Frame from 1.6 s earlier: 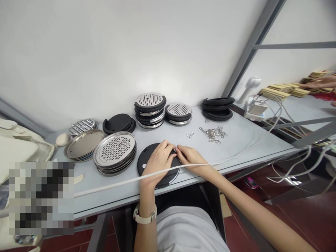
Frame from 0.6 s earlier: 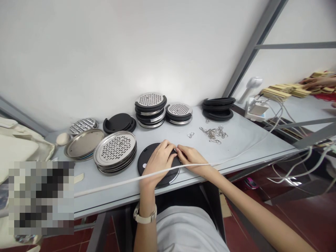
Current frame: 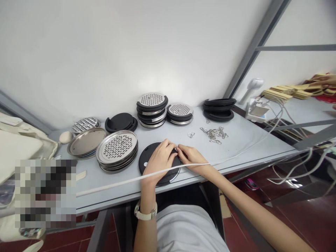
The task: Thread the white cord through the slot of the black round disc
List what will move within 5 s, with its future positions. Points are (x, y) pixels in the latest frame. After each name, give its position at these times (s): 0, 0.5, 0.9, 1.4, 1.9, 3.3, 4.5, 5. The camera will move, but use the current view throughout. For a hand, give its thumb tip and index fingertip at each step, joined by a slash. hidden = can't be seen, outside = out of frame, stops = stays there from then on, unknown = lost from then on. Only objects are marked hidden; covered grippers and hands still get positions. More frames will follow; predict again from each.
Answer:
left hand: (176, 153)/(179, 151) (175, 153)/(180, 151) (175, 153)/(179, 152) (175, 153)/(179, 151) (176, 154)/(179, 151) (174, 153)/(180, 150) (162, 148)/(169, 142) (161, 149)/(165, 145)

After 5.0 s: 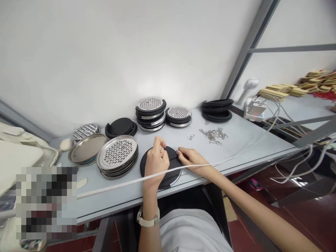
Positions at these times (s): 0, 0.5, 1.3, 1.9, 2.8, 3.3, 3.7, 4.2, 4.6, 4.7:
left hand: (161, 152)/(165, 149) (171, 156)/(173, 152) (175, 157)/(178, 152) stops

